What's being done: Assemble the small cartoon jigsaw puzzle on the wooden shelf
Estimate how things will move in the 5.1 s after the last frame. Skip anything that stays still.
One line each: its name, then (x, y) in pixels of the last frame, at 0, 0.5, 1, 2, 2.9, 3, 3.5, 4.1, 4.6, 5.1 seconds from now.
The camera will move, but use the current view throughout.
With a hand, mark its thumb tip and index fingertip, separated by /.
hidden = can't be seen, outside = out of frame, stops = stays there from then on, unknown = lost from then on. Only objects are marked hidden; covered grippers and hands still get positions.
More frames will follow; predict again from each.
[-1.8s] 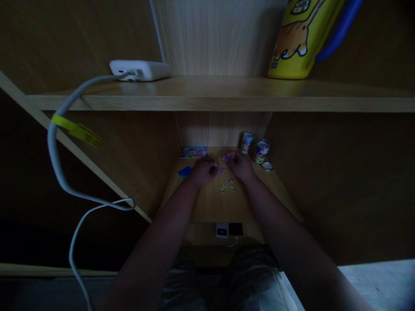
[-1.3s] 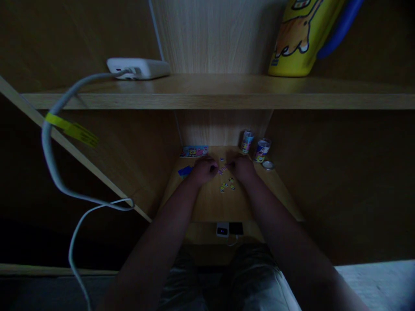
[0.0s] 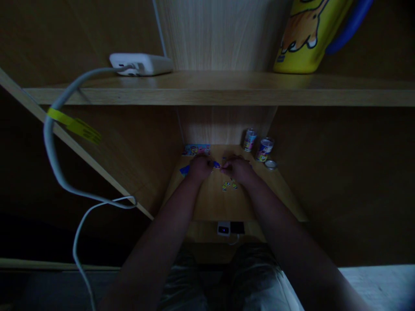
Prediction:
left hand: (211, 162)/(212, 167) (212, 163)/(214, 164) (209, 160)/(211, 161) (214, 164)/(218, 164) (221, 172)/(220, 171) (220, 172)/(219, 171) (205, 164)/(210, 162) (211, 165)/(217, 165) (215, 165)/(222, 167) (216, 166)/(221, 165)

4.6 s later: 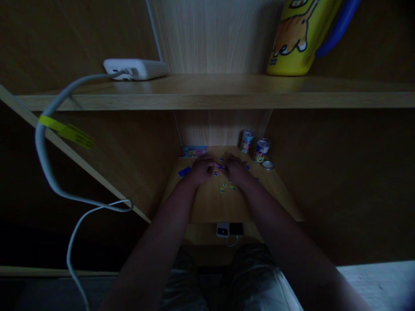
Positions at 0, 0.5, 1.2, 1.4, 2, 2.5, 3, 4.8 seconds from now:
left hand: (212, 167)/(219, 168) (213, 168)/(219, 167) (216, 163)/(218, 161) (215, 163)/(217, 162) (205, 164)/(211, 158) (203, 166)/(207, 166) (210, 163)/(213, 164) (217, 167)/(221, 169)
right hand: (221, 170)/(223, 170) (222, 169)/(219, 169) (224, 160)/(223, 159) (224, 162)/(222, 162) (221, 166)/(217, 166) (223, 165)/(223, 160) (226, 164)/(237, 158) (222, 160)/(224, 153)

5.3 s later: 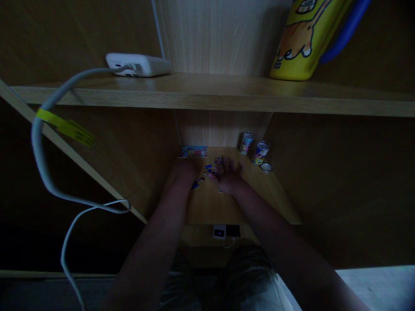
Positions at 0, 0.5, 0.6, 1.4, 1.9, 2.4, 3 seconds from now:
stack of blue-backed puzzle pieces: (189, 183) (195, 193) (196, 193) (203, 198) (236, 187) (240, 170) (238, 169)
cluster of yellow puzzle pieces: hidden hidden hidden (223, 177) (232, 168) (219, 171) hidden
bunch of loose colorful puzzle pieces: (210, 170) (211, 169) (211, 169) (221, 176) (206, 177) (194, 178) (186, 177)
left hand: (195, 166)/(193, 167) (198, 180)/(193, 179) (197, 182)/(195, 184) (214, 172)/(220, 165) (233, 174)/(231, 163) (221, 176)/(216, 165) (234, 172)/(237, 163)
right hand: (209, 173)/(218, 161) (212, 166)/(217, 157) (211, 166)/(214, 159) (201, 205)/(204, 186) (236, 195)/(240, 180) (237, 173)/(249, 167) (234, 173)/(243, 165)

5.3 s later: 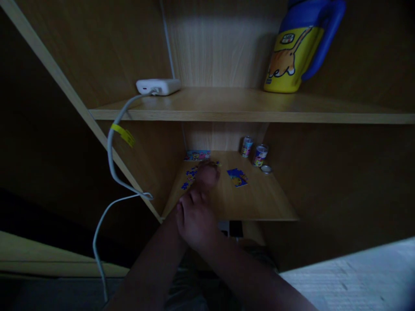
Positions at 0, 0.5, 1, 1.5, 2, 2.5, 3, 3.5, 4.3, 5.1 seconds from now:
stack of blue-backed puzzle pieces: (237, 177) (237, 177) (235, 176) (230, 174) stops
right hand: (178, 208)/(179, 208) (205, 179)/(204, 181) (237, 170)/(230, 172) (235, 171)/(235, 170) (234, 172)/(235, 170) (232, 175)/(233, 171) (231, 175)/(233, 171) (231, 174)/(232, 170) (226, 173)/(226, 171) (226, 176)/(225, 175)

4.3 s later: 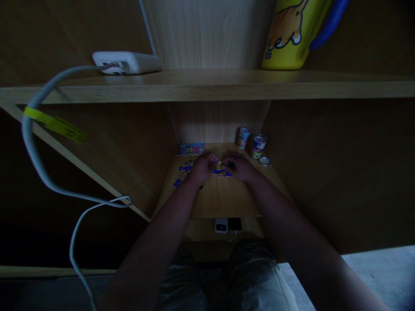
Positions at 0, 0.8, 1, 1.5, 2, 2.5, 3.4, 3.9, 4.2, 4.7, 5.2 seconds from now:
left hand: (216, 163)/(218, 162) (208, 162)/(212, 161) (208, 163)/(212, 163) (215, 169)/(220, 171) (213, 167)/(219, 166) (222, 173)/(222, 172) (221, 175)/(216, 169) (217, 182)/(216, 171) (217, 182)/(215, 170) (217, 179)/(215, 172) (216, 175)/(215, 172)
right hand: (223, 167)/(222, 165) (222, 170)/(221, 170) (222, 171)/(222, 170) (228, 161)/(226, 163) (227, 170)/(226, 168) (226, 164)/(223, 165) (233, 158)/(231, 158) (230, 163)/(223, 162) (226, 169)/(224, 167) (222, 179)/(221, 174) (222, 178)/(222, 174)

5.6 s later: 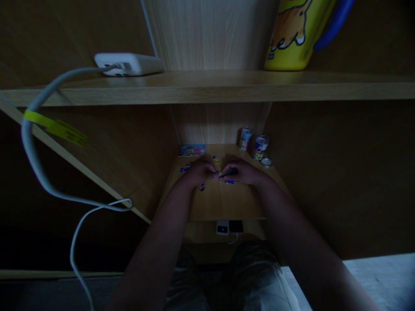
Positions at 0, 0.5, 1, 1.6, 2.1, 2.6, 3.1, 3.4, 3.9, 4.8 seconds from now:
left hand: (218, 176)/(215, 174) (218, 175)/(216, 173) (204, 166)/(207, 168) (207, 168)/(209, 170) (215, 172)/(220, 173) (218, 167)/(216, 172) (212, 166)/(210, 171) (212, 169)/(216, 171) (213, 173)/(217, 174) (210, 169)/(211, 171)
right hand: (224, 179)/(223, 176) (224, 179)/(223, 176) (223, 180)/(224, 176) (222, 177)/(225, 175) (221, 173)/(226, 171) (223, 164)/(226, 166) (232, 163)/(230, 164) (218, 175)/(219, 172) (219, 170)/(223, 171) (228, 173)/(228, 170)

